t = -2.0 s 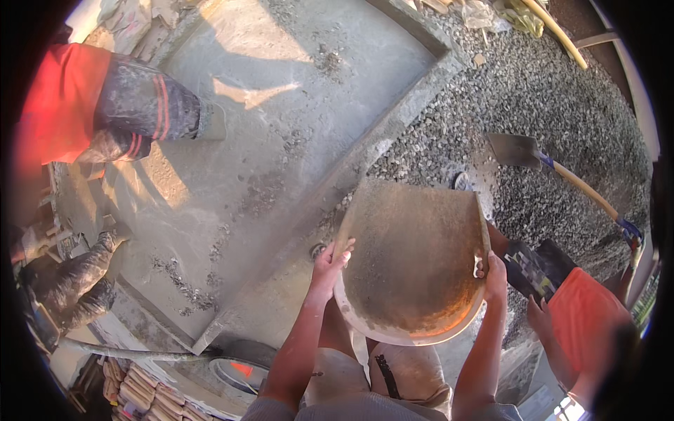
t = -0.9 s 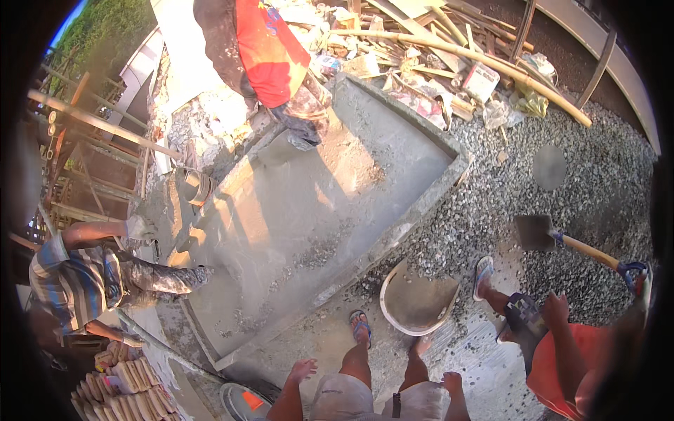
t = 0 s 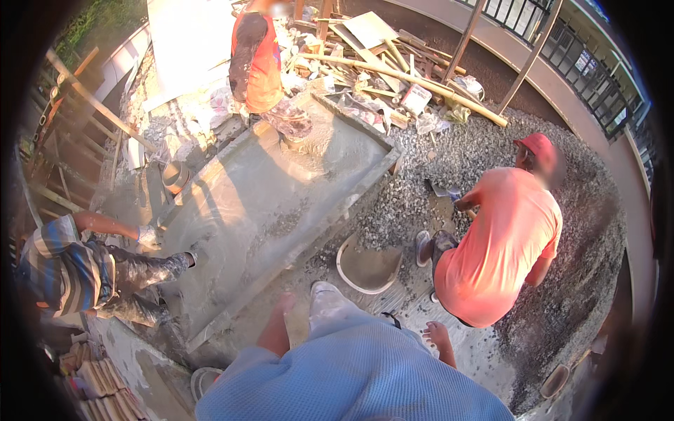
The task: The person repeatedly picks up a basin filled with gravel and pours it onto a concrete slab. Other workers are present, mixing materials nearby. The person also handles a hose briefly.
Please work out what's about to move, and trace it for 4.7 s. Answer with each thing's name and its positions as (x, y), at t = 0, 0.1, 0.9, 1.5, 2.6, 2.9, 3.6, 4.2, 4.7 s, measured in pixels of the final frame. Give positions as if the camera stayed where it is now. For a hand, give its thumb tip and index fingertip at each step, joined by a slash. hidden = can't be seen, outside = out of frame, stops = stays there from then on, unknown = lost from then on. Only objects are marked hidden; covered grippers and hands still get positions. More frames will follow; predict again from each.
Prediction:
left hand: (296, 297)/(297, 298) (289, 313)/(289, 313) (280, 293)/(281, 291) (296, 320)/(299, 318) (296, 318)/(298, 318) (295, 321)/(295, 320) (266, 326)/(268, 327) (299, 327)/(298, 325) (310, 298)/(310, 298)
right hand: (430, 325)/(426, 325) (434, 325)/(429, 324) (418, 329)/(415, 329) (436, 350)/(434, 350) (429, 344)/(427, 343) (436, 339)/(433, 339) (413, 332)/(414, 332) (394, 316)/(392, 316) (407, 310)/(403, 311)

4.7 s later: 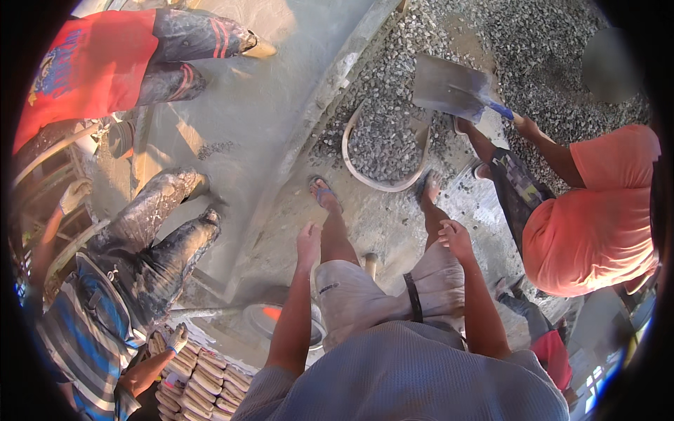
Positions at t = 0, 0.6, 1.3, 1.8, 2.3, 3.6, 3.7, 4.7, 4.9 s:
beige plastic scoop basin: (386, 147) (385, 149) (389, 149) (384, 149) (396, 171) (346, 81) (348, 70) (271, 128) (337, 144)
left hand: (317, 228)/(318, 224) (345, 126)/(347, 132) (328, 210)/(331, 211) (349, 123)/(348, 128) (356, 175)/(358, 187) (276, 102)/(284, 109) (279, 87)/(287, 93) (250, 178)/(259, 175) (282, 179)/(294, 175)
right hand: (446, 226)/(441, 224) (431, 160)/(424, 162) (426, 185)/(433, 186) (433, 158)/(424, 160) (441, 162)/(434, 169) (365, 31)/(380, 43) (359, 15)/(376, 24) (251, 48)/(257, 57) (377, 61)/(371, 71)

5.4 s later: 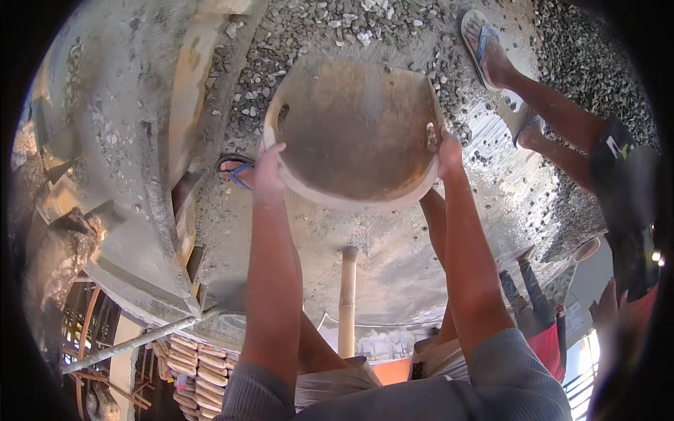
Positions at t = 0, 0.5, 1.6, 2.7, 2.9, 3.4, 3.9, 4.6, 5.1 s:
beige plastic scoop basin: (355, 132) (356, 116) stops
left hand: (283, 144)/(277, 134) (251, 291)/(248, 277) (191, 334)/(196, 322) (265, 341)/(264, 326) (254, 339)/(259, 329) (208, 343)/(215, 329) (220, 325)/(223, 315) (196, 334)/(198, 316) (216, 313)/(209, 301)
right hand: (443, 128)/(431, 128) (478, 215)/(474, 192) (496, 324)/(491, 313) (513, 301)/(509, 285) (525, 296)/(519, 282) (514, 291)/(506, 276) (491, 277)/(484, 271) (511, 301)/(504, 289) (507, 303)/(500, 295)

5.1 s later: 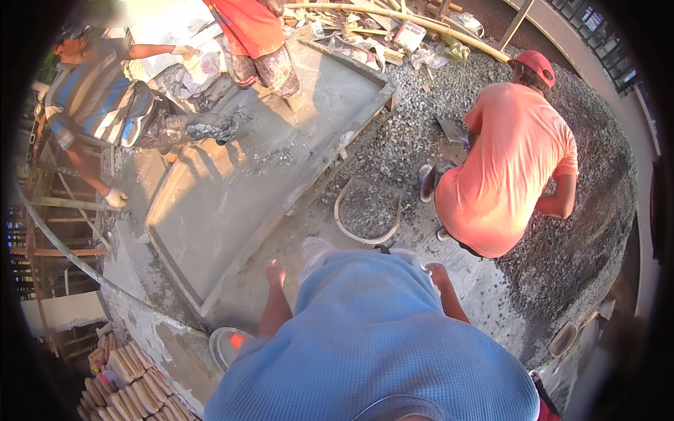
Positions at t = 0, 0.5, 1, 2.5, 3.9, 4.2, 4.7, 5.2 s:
beige plastic scoop basin: (369, 210) (369, 210) (369, 210) (343, 206) (315, 173) (351, 118) (287, 176) (349, 242)
left hand: (276, 262)/(274, 257) (280, 236)/(280, 232) (283, 252)/(285, 251) (315, 209)/(320, 218) (279, 182)/(283, 184) (313, 124)/(317, 128) (245, 195)/(252, 195) (319, 244)/(319, 242)
right hand: (428, 267)/(425, 268) (422, 269)/(421, 266) (421, 278)/(421, 276) (398, 177)/(396, 185) (341, 139)/(343, 145) (363, 84)/(366, 89) (304, 135)/(305, 139) (389, 240)/(386, 245)

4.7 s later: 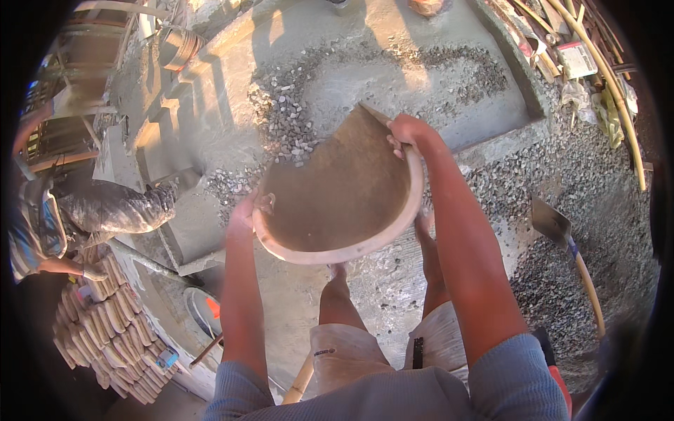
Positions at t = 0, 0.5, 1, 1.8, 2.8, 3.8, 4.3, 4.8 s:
beige plastic scoop basin: (338, 192) (376, 291) (414, 242) (414, 260) stops
left hand: (258, 188)/(268, 193) (342, 274)/(342, 265) (368, 226)/(361, 217) (253, 276)/(262, 268) (289, 309)/(290, 305) (301, 306)/(299, 302) (301, 299)/(302, 292) (294, 309)/(294, 305)
right hand: (398, 133)/(395, 141) (421, 289)/(414, 291) (450, 267)/(449, 267) (431, 378)/(430, 374) (436, 374)/(434, 368) (438, 370)/(436, 364) (448, 370)/(445, 363) (437, 373)/(435, 367)

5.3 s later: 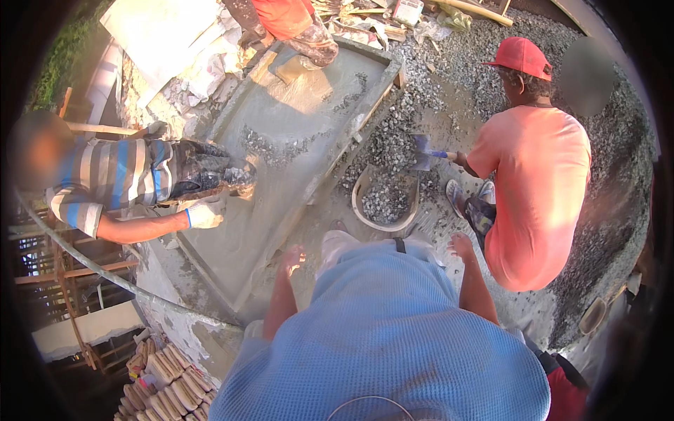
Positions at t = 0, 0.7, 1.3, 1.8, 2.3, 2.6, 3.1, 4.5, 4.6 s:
beige plastic scoop basin: (385, 199) (385, 199) (385, 199) (385, 199) (385, 199) (385, 199) (384, 204) (252, 256) (253, 255)
left hand: (302, 247)/(303, 248) (290, 248)/(293, 250) (342, 243)/(345, 243) (315, 251)/(317, 249) (315, 253)/(314, 250) (343, 234)/(343, 233) (356, 184)/(356, 192) (237, 277)/(248, 279) (239, 277)/(249, 279)
right hand: (453, 236)/(450, 237) (449, 266)/(447, 268) (457, 234)/(456, 236) (427, 235)/(425, 233) (430, 241)/(428, 237) (442, 233)/(440, 233) (424, 206)/(420, 212) (260, 227)/(272, 230) (263, 226)/(275, 230)

